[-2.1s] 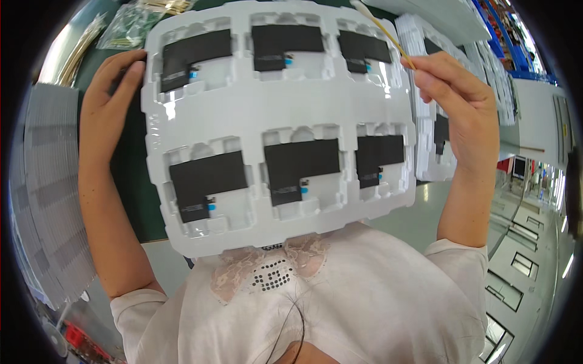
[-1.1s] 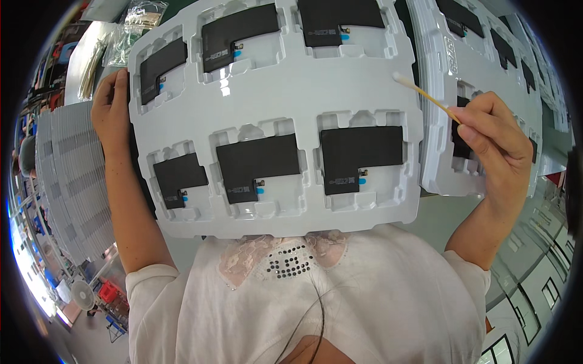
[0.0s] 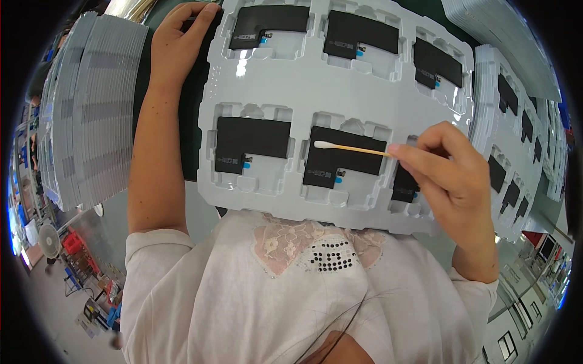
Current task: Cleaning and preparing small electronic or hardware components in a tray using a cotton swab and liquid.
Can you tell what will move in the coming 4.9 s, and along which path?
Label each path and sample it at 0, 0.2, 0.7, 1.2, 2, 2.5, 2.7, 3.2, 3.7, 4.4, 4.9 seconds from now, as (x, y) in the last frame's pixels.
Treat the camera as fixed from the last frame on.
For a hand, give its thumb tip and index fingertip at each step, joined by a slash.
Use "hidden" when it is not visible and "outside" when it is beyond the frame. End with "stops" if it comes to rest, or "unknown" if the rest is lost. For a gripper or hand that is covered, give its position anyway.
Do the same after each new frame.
wooden cotton swab: (355, 149) (354, 140) (351, 151) (369, 129) (355, 150) (387, 128) (400, 119) (480, 69) (443, 56) (402, 37) (372, 30)
left hand: (211, 9)/(212, 7) (212, 9)/(213, 7) (213, 9)/(213, 7) (211, 9)/(212, 8) (210, 6)/(211, 13) outside/(209, 5) (202, 2)/(210, 9) (216, 9)/(214, 16) (227, 12)/(222, 12) (237, 33)/(223, 9) (233, 32)/(222, 7)
right hand: (414, 166)/(401, 150) (408, 164)/(394, 147) (407, 170)/(392, 153) (421, 157)/(411, 142) (410, 164)/(397, 149) (417, 155)/(408, 137) (429, 151)/(423, 131) (505, 125)/(495, 101) (478, 98)/(461, 80) (434, 74)/(427, 60) (421, 58)/(406, 42)

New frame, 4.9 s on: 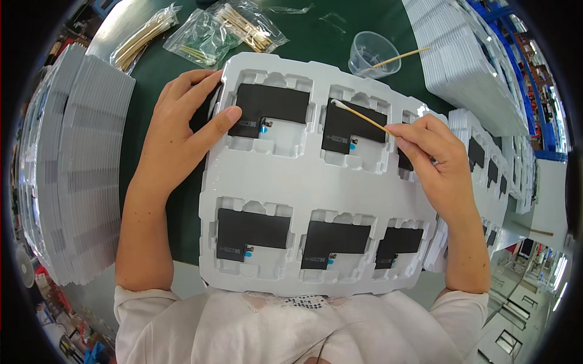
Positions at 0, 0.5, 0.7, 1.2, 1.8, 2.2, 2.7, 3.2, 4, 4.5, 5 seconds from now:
wooden cotton swab: (363, 117) (364, 120) (361, 125) (362, 127) (365, 122) (363, 123) (364, 121) (364, 120) (376, 107) (366, 112) (361, 115)
right hand: (404, 144)/(392, 130) (404, 144)/(391, 128) (404, 147)/(391, 132) (406, 145)/(393, 132) (406, 140)/(394, 126) (407, 138)/(393, 126) (407, 139)/(393, 125) (407, 139)/(394, 127) (413, 129)/(403, 117) (407, 133)/(396, 120) (403, 133)/(391, 122)

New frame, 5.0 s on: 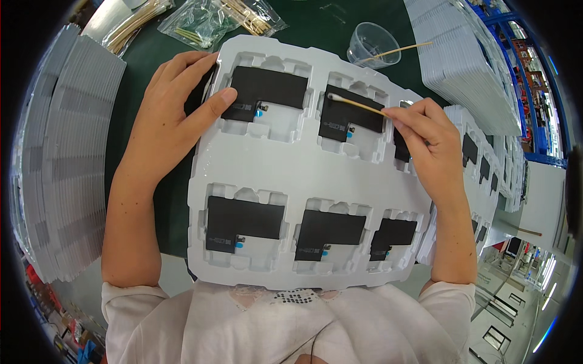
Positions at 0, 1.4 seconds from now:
wooden cotton swab: (358, 105) (415, 134)
left hand: (228, 93)/(213, 58) (195, 102)/(208, 62)
right hand: (400, 125)/(388, 113) (443, 155)/(436, 148)

